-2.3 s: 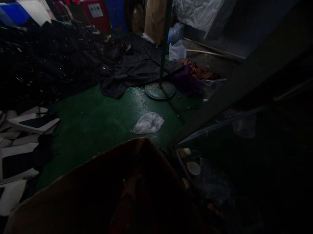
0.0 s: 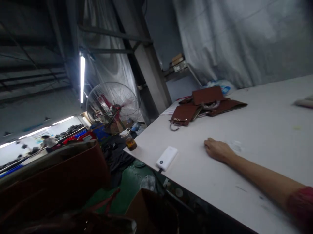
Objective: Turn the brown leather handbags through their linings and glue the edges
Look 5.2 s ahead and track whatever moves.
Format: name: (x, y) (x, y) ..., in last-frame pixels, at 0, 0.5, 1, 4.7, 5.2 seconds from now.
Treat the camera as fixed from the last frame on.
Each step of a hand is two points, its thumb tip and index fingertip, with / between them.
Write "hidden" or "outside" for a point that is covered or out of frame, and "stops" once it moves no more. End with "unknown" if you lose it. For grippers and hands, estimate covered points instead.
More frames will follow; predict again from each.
brown leather handbag: hidden hidden (210, 122) (205, 129) (205, 129)
right hand: (208, 146)/(208, 148) (212, 145)/(210, 146) (265, 182)/(251, 181) unknown

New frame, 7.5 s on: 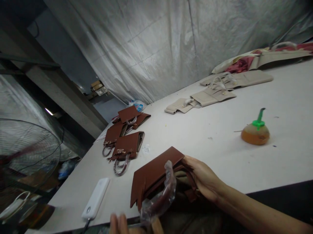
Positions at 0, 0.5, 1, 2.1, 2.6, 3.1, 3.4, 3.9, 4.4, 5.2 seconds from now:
brown leather handbag with olive lining: (159, 182) (146, 191) (151, 191) (166, 182) (154, 161) (155, 149) (157, 161) (172, 172) (178, 175) (179, 177)
glue squeeze bottle with green nozzle: (255, 133) (255, 133) (255, 133) (255, 133) (255, 133) (255, 133) (255, 133) (269, 145) (243, 141) (215, 137)
right hand: (176, 160)/(172, 158) (158, 204)/(152, 203) (183, 169)/(179, 179) (171, 171)/(164, 169) (243, 158)/(234, 139) unknown

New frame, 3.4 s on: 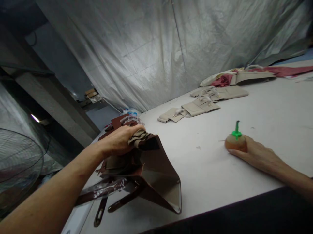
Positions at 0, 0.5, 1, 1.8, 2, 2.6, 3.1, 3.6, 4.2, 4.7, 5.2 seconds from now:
brown leather handbag with olive lining: (144, 172) (161, 183) (168, 186) (169, 189) stops
glue squeeze bottle with green nozzle: (236, 143) (243, 155) (222, 151) (198, 146) (198, 149) (199, 146) (198, 145) (199, 150) (201, 158) (202, 163) (204, 171)
left hand: (141, 142)/(144, 138) (172, 147)/(171, 146) (181, 153)/(177, 151) stops
right hand: (231, 148)/(239, 143) (247, 157)/(236, 146) unknown

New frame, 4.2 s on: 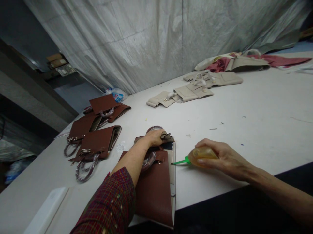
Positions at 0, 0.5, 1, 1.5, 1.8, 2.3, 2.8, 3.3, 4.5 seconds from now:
brown leather handbag with olive lining: (154, 183) (153, 183) (153, 183) (153, 183) (153, 182) (153, 182) (150, 183) (146, 179) (153, 219)
glue squeeze bottle with green nozzle: (202, 157) (204, 164) (207, 178) (212, 185) (211, 184) (209, 187) (217, 192) (216, 194) (215, 182)
left hand: (171, 143)/(166, 141) (170, 143)/(165, 141) (170, 143)/(165, 140) (171, 142)/(165, 140) (170, 142)/(166, 140) (170, 142)/(166, 139) (167, 141)/(162, 138) (156, 131)/(149, 124) (143, 199)/(144, 193)
right hand: (196, 160)/(196, 154) (199, 170)/(198, 162) (202, 183)/(201, 175) (205, 189)/(203, 180) (206, 187)/(204, 180) (203, 188)/(201, 180) (210, 198)/(206, 184) (211, 198)/(207, 187) (209, 182)/(206, 174)

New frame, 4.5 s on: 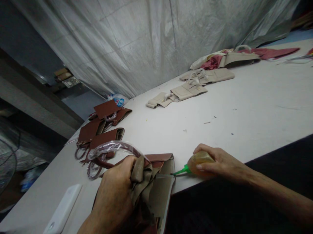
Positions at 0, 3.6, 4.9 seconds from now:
brown leather handbag with olive lining: (149, 189) (147, 194) (148, 210)
glue squeeze bottle with green nozzle: (201, 164) (212, 188) hidden
left hand: (141, 175)/(142, 172) (145, 210)/(143, 202) (151, 215)/(151, 209)
right hand: (196, 164)/(195, 159) (208, 198)/(203, 189) unknown

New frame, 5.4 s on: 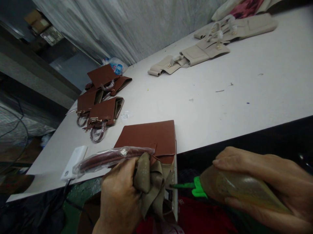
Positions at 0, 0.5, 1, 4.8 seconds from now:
brown leather handbag with olive lining: (147, 162) (148, 161) (134, 159) (151, 115)
glue squeeze bottle with green nozzle: hidden (231, 188) (232, 145) (128, 29)
left hand: (151, 168)/(149, 163) (149, 169)/(148, 161) (125, 144)/(125, 134) (132, 49)/(120, 58)

